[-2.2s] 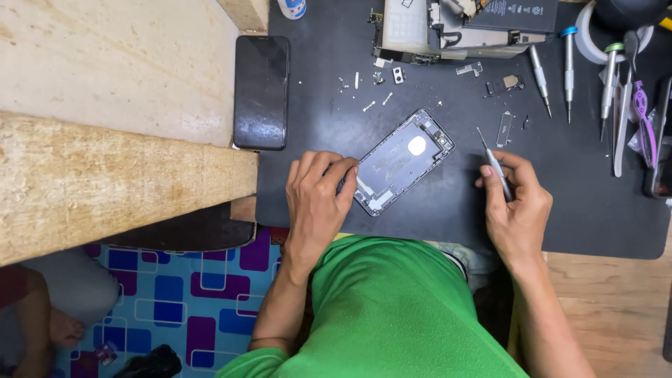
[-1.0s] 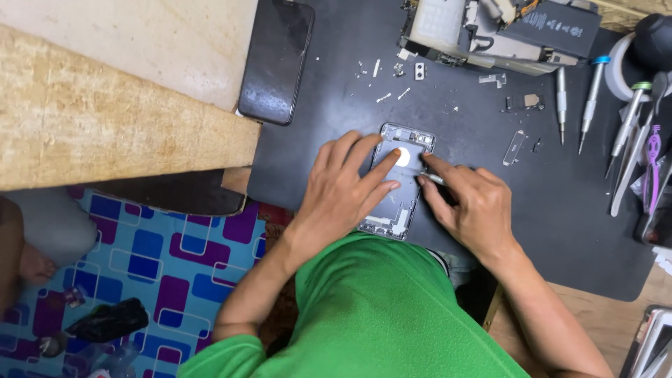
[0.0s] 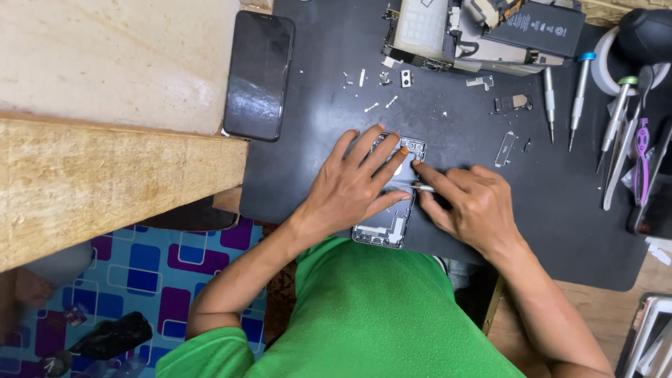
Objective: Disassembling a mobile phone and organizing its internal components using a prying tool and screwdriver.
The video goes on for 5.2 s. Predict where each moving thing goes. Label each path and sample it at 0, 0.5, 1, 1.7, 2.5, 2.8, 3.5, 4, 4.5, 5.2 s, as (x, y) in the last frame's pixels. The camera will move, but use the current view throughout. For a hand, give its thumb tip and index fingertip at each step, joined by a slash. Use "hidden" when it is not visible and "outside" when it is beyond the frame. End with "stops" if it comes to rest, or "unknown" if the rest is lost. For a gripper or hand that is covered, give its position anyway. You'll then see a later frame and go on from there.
silver screwdriver with red cap: (424, 188) (424, 185) (427, 186) (418, 168) (423, 167) (427, 163) (422, 167) (419, 168) (427, 160) (426, 155)
left hand: (411, 189)/(404, 149) (414, 195)/(408, 152) (418, 208)/(410, 152) stops
right hand: (423, 185)/(417, 173) (423, 182)/(417, 168) (423, 183)/(418, 170) (412, 168)/(410, 147) (409, 170)/(406, 148) (413, 166)/(408, 143) (406, 181)/(410, 150) (404, 183)/(408, 152) (412, 170)/(409, 145) (424, 155)/(408, 146)

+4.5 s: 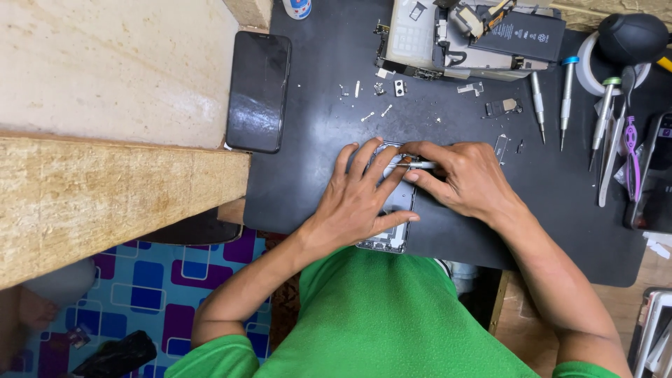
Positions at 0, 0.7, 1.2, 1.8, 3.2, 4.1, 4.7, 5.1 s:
silver screwdriver with red cap: (423, 165) (422, 160) (444, 151) (439, 109) (403, 92) (434, 160) stops
small metal bracket: (379, 88) (379, 88) (379, 88) (379, 88) (378, 89) (407, 153) stops
left hand: (417, 214)/(402, 167) (418, 214)/(403, 164) (418, 215)/(408, 159) (399, 208)/(390, 157) (387, 177)/(378, 149) (398, 176)/(394, 151) (403, 179)/(396, 152) (404, 180)/(395, 151)
right hand: (409, 175)/(405, 151) (420, 160)/(404, 152) (457, 147)/(425, 144) (421, 124)/(422, 104) (396, 101)/(392, 90) (424, 161)/(418, 156) stops

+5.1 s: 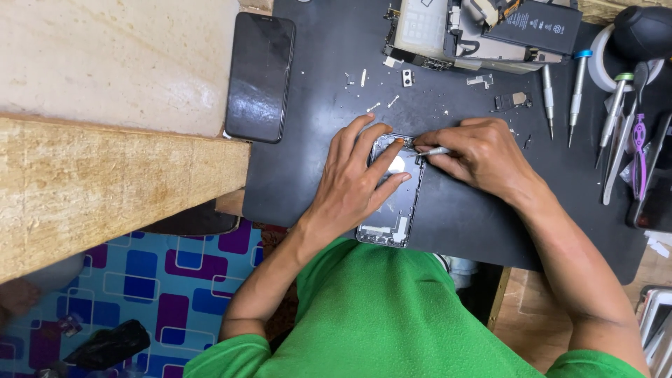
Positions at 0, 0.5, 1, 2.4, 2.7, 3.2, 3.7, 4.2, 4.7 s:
silver screwdriver with red cap: (436, 151) (439, 154) (419, 83) (449, 114) (445, 167) (435, 176) (435, 181) (429, 168) (423, 169)
small metal bracket: (411, 143) (410, 142) (392, 85) (414, 114) (416, 157) (410, 163) (410, 161) (409, 146) (407, 145)
left hand: (409, 171)/(401, 141) (408, 170)/(400, 138) (402, 160)/(389, 130) (397, 158)/(391, 131) (400, 159)/(402, 142) (402, 155)/(404, 154) (401, 154)/(404, 158) (395, 150)/(398, 149) (398, 158)/(397, 147)
right hand: (425, 150)/(423, 145) (422, 154)/(424, 145) (401, 90)/(403, 83) (426, 117)/(426, 110) (423, 163)/(425, 155) (420, 164)/(422, 161) (420, 165)/(422, 164) (426, 154)/(426, 148) (425, 150)/(434, 159)

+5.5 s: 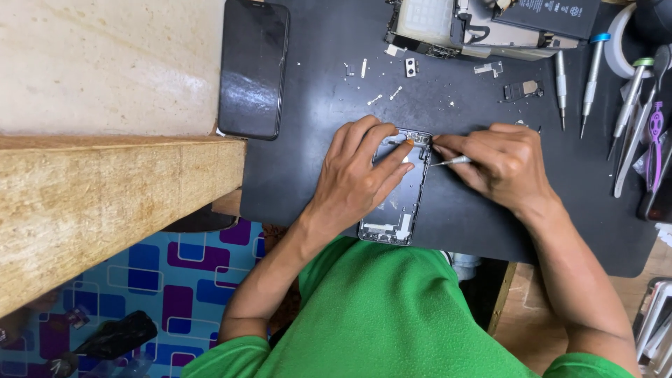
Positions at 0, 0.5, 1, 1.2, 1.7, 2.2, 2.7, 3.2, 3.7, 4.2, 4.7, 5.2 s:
silver screwdriver with red cap: (459, 160) (457, 161) (447, 160) (445, 157) (448, 148) stops
right hand: (443, 148)/(442, 145) (441, 149)/(438, 147) (429, 151)/(427, 148) (425, 150)/(426, 145) stops

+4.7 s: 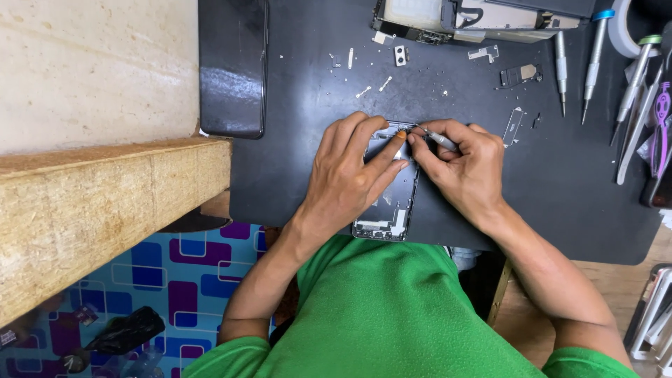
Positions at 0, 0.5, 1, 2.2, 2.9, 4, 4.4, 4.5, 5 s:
silver screwdriver with red cap: (442, 141) (442, 144) (442, 143) (635, 112) (614, 79) (594, 80) stops
left hand: (404, 153)/(401, 136) (401, 155)/(398, 136) (402, 153)/(400, 132) (405, 159)/(407, 129) (394, 162)/(394, 135) (395, 124)/(393, 128) (396, 124)/(394, 130) stops
right hand: (413, 139)/(419, 135) (416, 142)/(419, 136) (415, 139)/(416, 134) (609, 125)/(631, 109) (583, 92)/(591, 86) (441, 135)/(440, 129) (429, 135)/(430, 124) (426, 136)/(424, 126) (414, 145)/(417, 145)

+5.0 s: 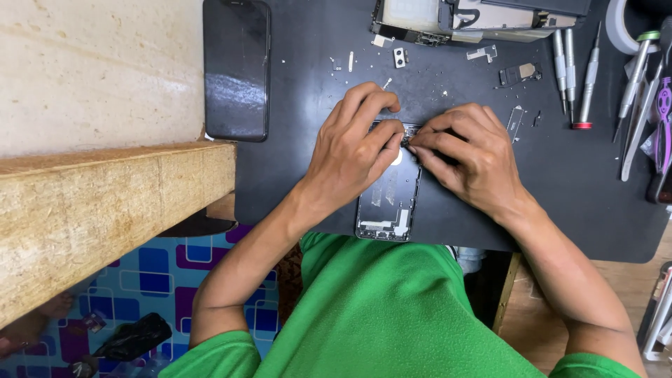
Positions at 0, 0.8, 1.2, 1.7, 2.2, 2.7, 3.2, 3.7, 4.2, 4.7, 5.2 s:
silver screwdriver with red cap: (590, 80) (590, 80) (590, 80) (590, 80) (590, 80) (590, 80) (590, 80) (590, 80) (611, 71) (503, 173) (444, 159)
left hand: (398, 127)/(396, 132) (391, 123)/(388, 124) (389, 130)/(387, 129) (388, 132)/(390, 133) (390, 135)/(394, 135) (388, 135)/(393, 134) (384, 131)/(398, 127) (403, 154)/(405, 128) (410, 177)/(404, 130) (412, 184)/(406, 131) (409, 183)/(407, 130)
right hand: (413, 143)/(417, 144) (410, 140)/(410, 142) (407, 139)/(405, 140) (408, 137)/(407, 140) (409, 138)/(409, 140) (408, 137)/(410, 139) (407, 140)/(411, 135) (583, 87)/(588, 70) (612, 104)/(612, 99) (508, 181)/(501, 169) (451, 168)/(449, 151)

